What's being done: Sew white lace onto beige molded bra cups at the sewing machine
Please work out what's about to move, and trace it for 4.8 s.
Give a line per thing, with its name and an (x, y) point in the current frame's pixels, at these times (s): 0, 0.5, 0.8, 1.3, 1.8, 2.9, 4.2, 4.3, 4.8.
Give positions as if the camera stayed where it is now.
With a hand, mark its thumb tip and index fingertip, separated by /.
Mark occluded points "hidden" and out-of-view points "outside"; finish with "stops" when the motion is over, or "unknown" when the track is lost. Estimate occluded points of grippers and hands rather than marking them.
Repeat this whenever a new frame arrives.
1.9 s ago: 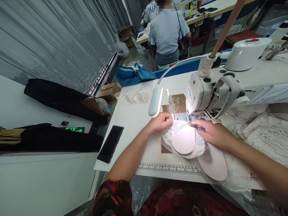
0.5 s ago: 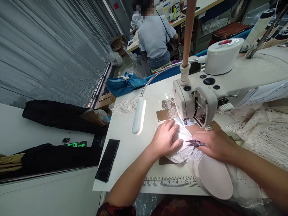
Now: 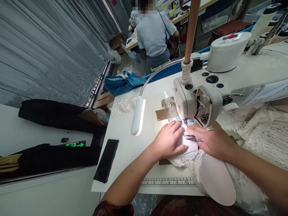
dark metal thread snips: (194, 139) (194, 141) (194, 140) (195, 141) (195, 140) (193, 139) hidden hidden (138, 118)
beige bra cup with white lace: (182, 146) (182, 146) (182, 144) (179, 142) (177, 140) (174, 131) (155, 147) (138, 144) (116, 113)
beige bra cup with white lace: (216, 179) (216, 179) (216, 179) (216, 179) (216, 179) (216, 179) hidden hidden (130, 105)
left hand: (188, 148)/(184, 129) (190, 149)/(187, 130) (189, 149)/(186, 131) (189, 148)/(188, 131) (182, 144)/(185, 128) (182, 139)/(187, 133) (151, 144)/(153, 138) (136, 139)/(137, 137) (125, 114)/(121, 107)
right hand: (198, 137)/(188, 132) (199, 139)/(192, 137) (198, 138)/(191, 136) (198, 139)/(190, 136) (198, 138)/(189, 134) (197, 136)/(188, 130) unknown

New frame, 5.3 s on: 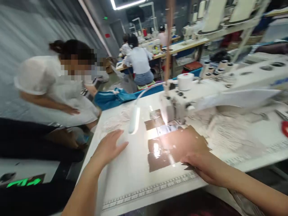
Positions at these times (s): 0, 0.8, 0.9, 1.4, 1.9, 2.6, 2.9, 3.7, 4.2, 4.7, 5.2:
dark metal thread snips: (190, 166) outside outside (252, 170) (241, 169) (226, 165) (221, 153) (226, 154) stops
beige bra cup with white lace: hidden hidden hidden hidden hidden (213, 143) (204, 161) (157, 188) (157, 184) (166, 187) (182, 193)
beige bra cup with white lace: hidden hidden hidden hidden hidden (209, 137) (199, 156) (154, 183) (155, 180) (163, 180) (136, 166)
left hand: (128, 142)/(127, 132) (251, 147)/(251, 134) (244, 148)/(249, 138) (221, 153)/(233, 141) (212, 147)/(222, 130) (204, 142)/(211, 135) (197, 163)/(198, 150) (145, 179)/(148, 173) (149, 175)/(147, 163) (170, 190)/(153, 156) (123, 174)/(124, 159)
right hand: (191, 166)/(182, 168) outside/(287, 162) (287, 161)/(286, 158) (251, 165)/(241, 161) (246, 166)/(231, 160) (229, 164)/(216, 156) (221, 155)/(215, 147) (165, 169)/(157, 159) (153, 165)/(154, 168) (158, 169)/(157, 160) (184, 183)/(177, 176)

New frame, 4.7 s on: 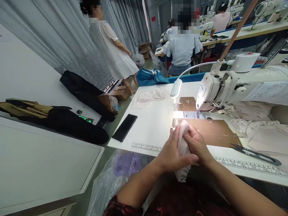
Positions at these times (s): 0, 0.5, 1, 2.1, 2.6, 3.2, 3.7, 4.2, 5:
beige bra cup with white lace: (184, 146) (196, 156) (201, 144) (199, 155) (194, 148) (192, 138) (202, 147) (204, 156) (194, 150)
beige bra cup with white lace: (181, 143) (161, 126) (148, 124) stops
left hand: (188, 148)/(177, 124) (155, 123)/(156, 116) (179, 157)/(177, 130) (190, 156)/(191, 154) (185, 133)/(186, 146) (197, 145)/(197, 133) (185, 156)/(185, 135) (174, 141)/(175, 132) (193, 142)/(194, 146)
right hand: (183, 130)/(181, 128) (202, 149)/(194, 146) (205, 190)/(201, 190) (202, 149)/(201, 147) (203, 142)/(196, 145) (199, 136)/(204, 147) (203, 146)/(210, 148) (205, 155)/(208, 155) (195, 142)/(198, 148)

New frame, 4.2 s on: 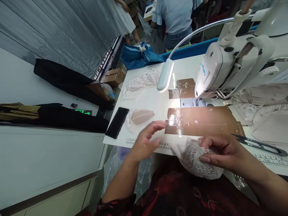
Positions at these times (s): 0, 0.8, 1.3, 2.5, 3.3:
beige bra cup with white lace: (199, 159) (189, 153) (197, 151) (189, 114) (186, 104)
left hand: (166, 144)/(168, 132) (187, 145)/(189, 147) (199, 150)/(194, 143) (197, 115)/(197, 115) (193, 108)/(196, 106)
right hand: (201, 159)/(205, 157) (190, 144)/(193, 149) (198, 145)/(202, 148) (208, 118)/(199, 117) (209, 115)/(196, 109)

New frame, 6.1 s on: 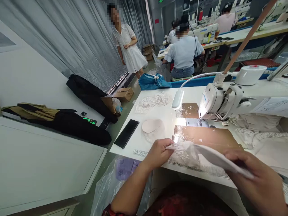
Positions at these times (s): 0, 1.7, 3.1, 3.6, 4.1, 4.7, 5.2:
beige bra cup with white lace: (202, 156) (200, 161) (203, 165) (202, 162) (202, 163) (190, 140) (191, 127)
left hand: (178, 149)/(182, 150) (185, 144)/(191, 147) (195, 171)/(190, 140) (201, 162)/(200, 158) (202, 153)/(202, 155) (179, 127)/(175, 131) (206, 138)/(208, 143)

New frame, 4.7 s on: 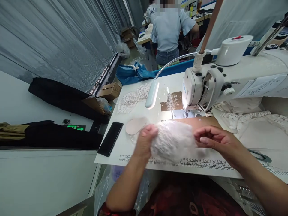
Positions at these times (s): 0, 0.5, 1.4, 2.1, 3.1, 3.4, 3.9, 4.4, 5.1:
beige bra cup with white lace: (173, 142) (175, 124) (173, 117) (173, 118) (184, 139) (182, 139) (179, 135) (175, 128) (173, 129)
left hand: (159, 130)/(157, 133) (192, 132)/(194, 138) (184, 121)/(187, 118) (181, 120)/(184, 113) (185, 131)/(188, 122) (184, 130)/(186, 119) (179, 127)/(186, 118) (186, 131)/(184, 129) (184, 134)/(183, 129)
right hand: (200, 139)/(196, 135) (197, 126)/(190, 126) (197, 126)/(187, 120) (199, 127)/(187, 121) (198, 126)/(189, 124) (197, 126)/(190, 123) (197, 124)/(191, 125) (196, 123)/(192, 121) (208, 118)/(212, 123)

